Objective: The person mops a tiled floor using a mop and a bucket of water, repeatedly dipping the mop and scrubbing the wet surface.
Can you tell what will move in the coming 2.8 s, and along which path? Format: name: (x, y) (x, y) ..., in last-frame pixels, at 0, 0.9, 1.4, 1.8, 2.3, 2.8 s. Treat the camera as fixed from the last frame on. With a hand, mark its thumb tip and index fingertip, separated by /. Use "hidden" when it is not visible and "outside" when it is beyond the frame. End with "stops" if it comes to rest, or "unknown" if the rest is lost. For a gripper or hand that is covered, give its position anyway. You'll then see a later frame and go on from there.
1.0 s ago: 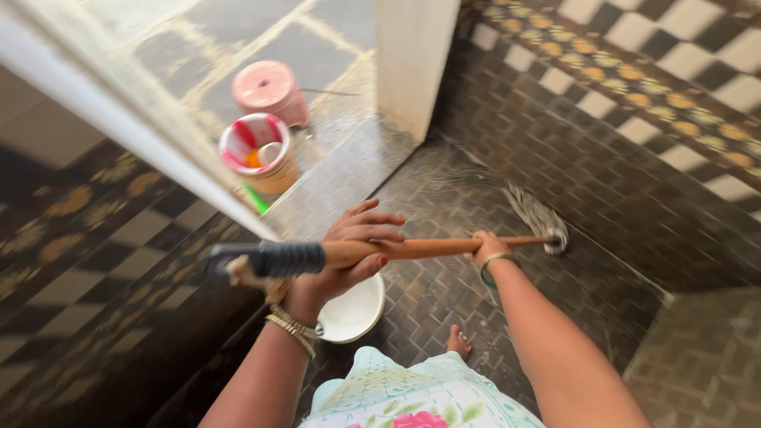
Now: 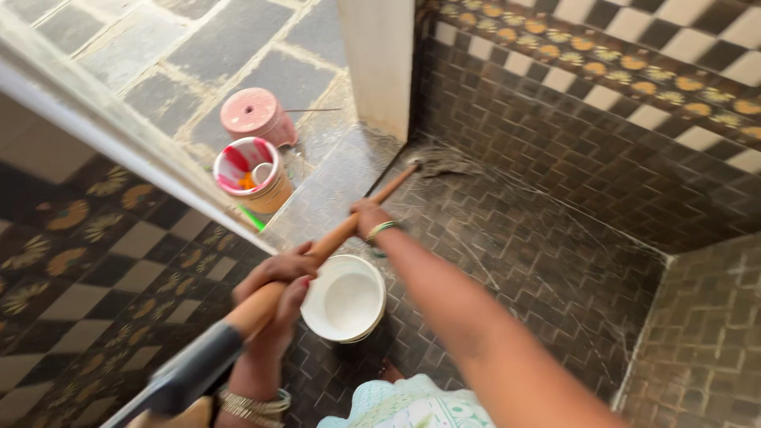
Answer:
wooden-handled string mop: (337, 235) (591, 355) (462, 339) (459, 356) (493, 391) (354, 357)
left hand: (309, 273)/(307, 276) (585, 397)/(595, 394) outside outside (463, 395)/(475, 399) outside
right hand: (353, 228)/(351, 214) (572, 344)/(585, 331) (435, 307)/(436, 287) (438, 346)/(442, 318) (510, 383)/(520, 377) (395, 311)/(391, 301)

